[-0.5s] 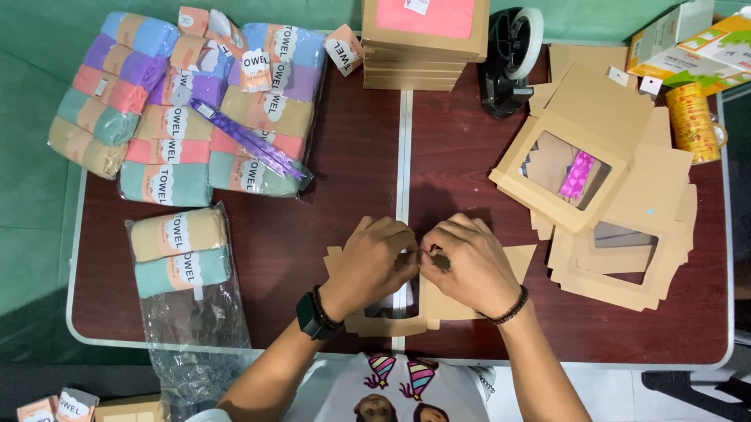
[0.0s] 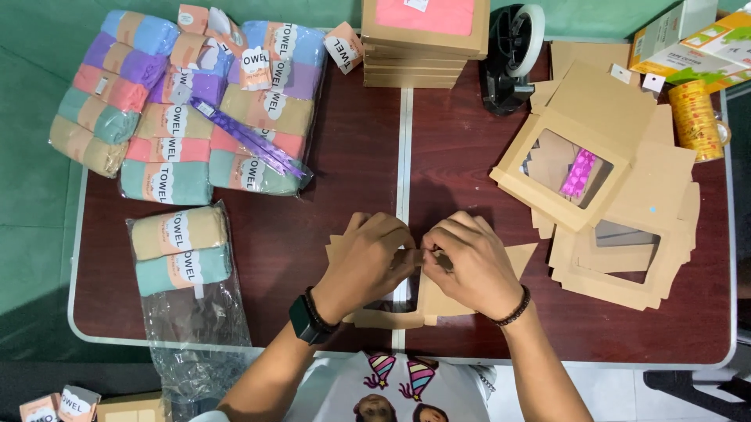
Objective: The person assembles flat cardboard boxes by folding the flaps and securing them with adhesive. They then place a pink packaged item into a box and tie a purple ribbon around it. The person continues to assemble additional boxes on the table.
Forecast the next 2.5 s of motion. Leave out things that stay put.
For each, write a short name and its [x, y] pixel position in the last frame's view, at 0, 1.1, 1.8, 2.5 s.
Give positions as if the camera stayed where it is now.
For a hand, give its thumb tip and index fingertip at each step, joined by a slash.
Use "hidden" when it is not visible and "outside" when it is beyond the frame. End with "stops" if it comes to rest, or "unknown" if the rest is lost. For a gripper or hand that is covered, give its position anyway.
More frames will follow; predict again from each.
left hand: [411, 250]/[411, 248] [403, 264]/[400, 268] [399, 259]/[398, 262] [410, 264]/[393, 262]
right hand: [428, 251]/[431, 254] [420, 264]/[423, 266] [416, 262]/[414, 257] [420, 262]/[425, 262]

